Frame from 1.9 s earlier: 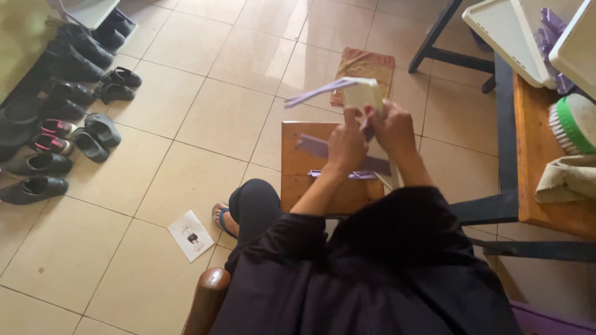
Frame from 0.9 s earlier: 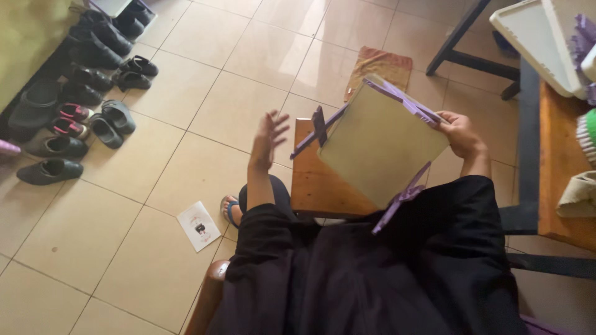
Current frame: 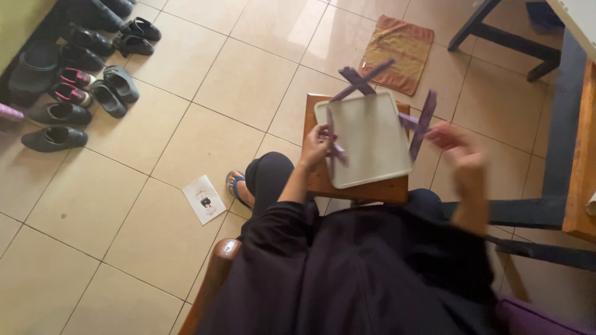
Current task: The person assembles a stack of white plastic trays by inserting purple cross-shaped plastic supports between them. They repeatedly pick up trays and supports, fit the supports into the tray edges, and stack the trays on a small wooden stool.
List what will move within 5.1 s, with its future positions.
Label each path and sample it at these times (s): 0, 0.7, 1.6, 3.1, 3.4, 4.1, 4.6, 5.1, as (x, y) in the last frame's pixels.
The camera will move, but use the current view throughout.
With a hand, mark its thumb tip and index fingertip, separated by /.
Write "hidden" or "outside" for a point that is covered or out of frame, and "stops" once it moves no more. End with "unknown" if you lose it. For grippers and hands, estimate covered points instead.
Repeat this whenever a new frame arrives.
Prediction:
white plastic tray with purple cross supports: (365, 140) (375, 134) (361, 145) (345, 143) (343, 144) (349, 151) stops
white plastic tray: outside outside outside outside outside outside outside (381, 135)
left hand: (335, 137)/(332, 128) (333, 144)/(340, 141) (317, 150)/(316, 127) (391, 151)/(392, 134) (371, 150)/(380, 135) (385, 152)/(380, 159) (428, 225)/(432, 210) (366, 187)/(368, 181)
right hand: (449, 152)/(441, 131) (340, 156)/(343, 149) (319, 157)/(326, 139) (400, 146)/(400, 140) (455, 130)/(452, 116) outside outside (440, 171)/(429, 149)

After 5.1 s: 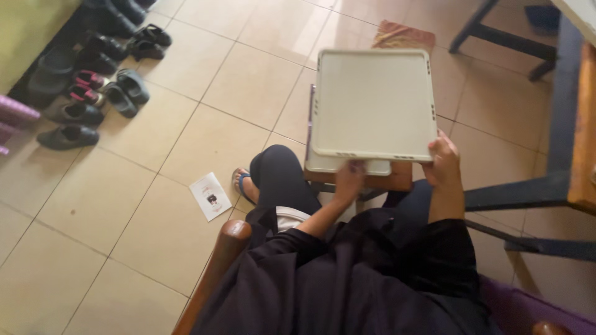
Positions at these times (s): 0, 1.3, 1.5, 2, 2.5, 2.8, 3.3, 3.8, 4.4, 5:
white plastic tray with purple cross supports: (335, 164) (336, 165) (347, 171) (340, 171) (339, 171) (338, 170) (343, 156) (349, 138) (349, 138) (329, 152)
white plastic tray: (374, 104) (365, 95) (359, 107) (363, 112) (368, 99) (362, 111) (363, 102) (398, 29) (367, 109) (378, 103)
left hand: (365, 164)/(366, 159) (304, 114)/(308, 111) (309, 95)/(317, 90) (318, 92)/(324, 89) (314, 91)/(321, 86) (314, 91)/(320, 88) (301, 78)/(315, 72) (352, 95)/(349, 77) (309, 83)/(324, 77) (310, 103)/(314, 97)
right hand: (434, 144)/(423, 124) (436, 128)/(423, 129) (427, 133)/(424, 132) (426, 138)/(443, 135) (436, 138)/(446, 134) (428, 152)/(438, 158) (423, 159)/(418, 152) (375, 117)/(392, 93) (450, 129)/(441, 117) (430, 144)/(430, 136)

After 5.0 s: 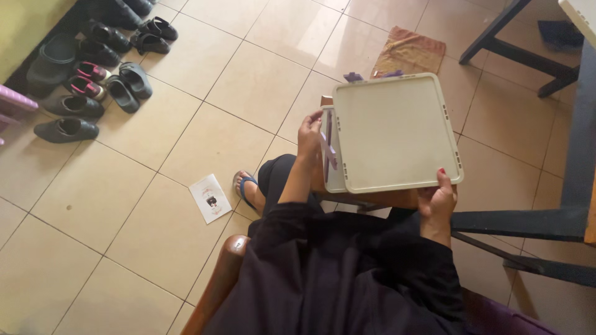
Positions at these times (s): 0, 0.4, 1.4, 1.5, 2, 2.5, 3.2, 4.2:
white plastic tray with purple cross supports: (335, 172) (333, 180) (348, 191) (352, 190) (357, 189) (358, 189) (359, 189) (325, 126)
white plastic tray: (397, 133) (388, 132) (380, 133) (381, 131) stops
left hand: (318, 120)/(323, 114) (324, 117)/(327, 107) (320, 119)/(324, 108) (319, 118)/(325, 108) (320, 113)/(326, 108) (320, 113)/(327, 110) (327, 112)/(332, 109) (334, 150)/(336, 146)
right hand: (441, 171)/(441, 162) (434, 170)/(435, 159) (425, 169)/(427, 161) (424, 169)/(426, 160) (428, 166)/(430, 157) (429, 166)/(433, 157) (428, 166)/(427, 159) (345, 174)/(349, 161)

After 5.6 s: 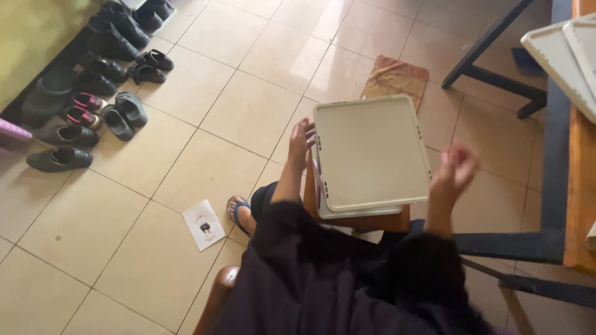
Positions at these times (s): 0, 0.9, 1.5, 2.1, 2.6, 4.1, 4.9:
white plastic tray with purple cross supports: (359, 212) hidden hidden hidden hidden (366, 213) (339, 214)
white plastic tray: (372, 153) (365, 158) (364, 158) (364, 158) (362, 163) (378, 160) (370, 156)
left hand: (304, 123)/(308, 120) (333, 107)/(330, 110) (330, 105)/(340, 105) (333, 107)/(338, 107) (333, 112)/(335, 112) (351, 115)/(329, 92) (408, 202)/(424, 182)
right hand: (446, 156)/(455, 151) (397, 100)/(396, 103) (379, 98)/(384, 103) (382, 102)/(384, 104) (382, 109)/(384, 109) (437, 141)/(442, 129) (427, 146)/(417, 144)

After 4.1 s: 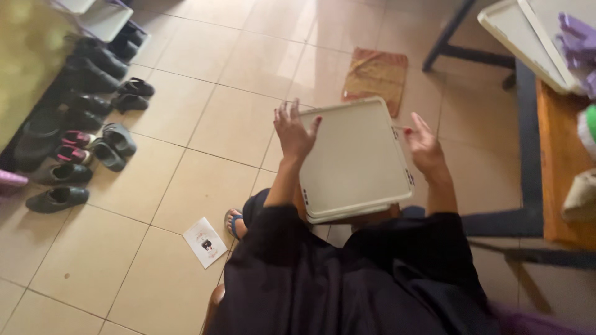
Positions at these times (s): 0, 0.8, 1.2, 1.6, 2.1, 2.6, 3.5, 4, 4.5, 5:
white plastic tray with purple cross supports: (349, 213) (324, 217) (323, 217) (327, 215) (325, 217) (325, 218) (324, 217) (325, 218) (323, 219) (306, 183)
white plastic tray: (354, 158) (346, 155) (347, 155) (348, 156) (350, 156) (351, 159) (351, 156) (351, 158) (349, 158) (345, 142)
left hand: (320, 117)/(295, 98) (388, 196)/(401, 175) (389, 199)/(403, 178) (401, 205)/(404, 180) (390, 201)/(404, 181) (388, 202)/(405, 182) (390, 205)/(406, 183) (394, 208)/(406, 183) (387, 210)/(406, 186) (362, 204)/(374, 180)
right hand: (409, 131)/(414, 118) (403, 136)/(393, 135) (395, 128)/(389, 131) (402, 127)/(387, 123) (395, 128)/(383, 131) (404, 125)/(388, 128) (398, 127)/(383, 135) (395, 133)/(384, 135) (389, 135)/(382, 131) (399, 143)/(393, 135)

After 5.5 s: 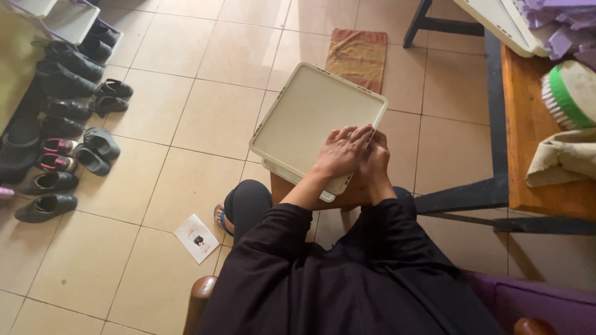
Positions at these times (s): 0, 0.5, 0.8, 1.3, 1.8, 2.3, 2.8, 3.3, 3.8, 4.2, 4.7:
white plastic tray with purple cross supports: (287, 173) (285, 174) (286, 176) (291, 172) (290, 173) (288, 175) (285, 172) (337, 179) (350, 184) stops
white plastic tray: (319, 125) (319, 128) (320, 129) (323, 120) (323, 123) (322, 125) (319, 122) (317, 108) (322, 107) (315, 107) (315, 106)
left hand: (362, 153)/(370, 131) (363, 162)/(370, 137) (367, 164)/(370, 141) (336, 178)/(334, 176) (337, 179)/(340, 180) (339, 182)/(333, 174) (329, 176)/(325, 173) (281, 142)/(287, 140) (261, 120)/(231, 106) (323, 111)/(330, 89) (324, 111)/(329, 88)
right hand: (374, 137)/(372, 129) (376, 138)/(373, 132) (380, 139)/(375, 131) (366, 167)/(358, 159) (358, 177)/(352, 159) (356, 173)/(357, 150) (356, 172)/(352, 163) (347, 139)/(351, 119) (337, 129)/(339, 105) (326, 127)/(334, 107) (329, 129)/(335, 103)

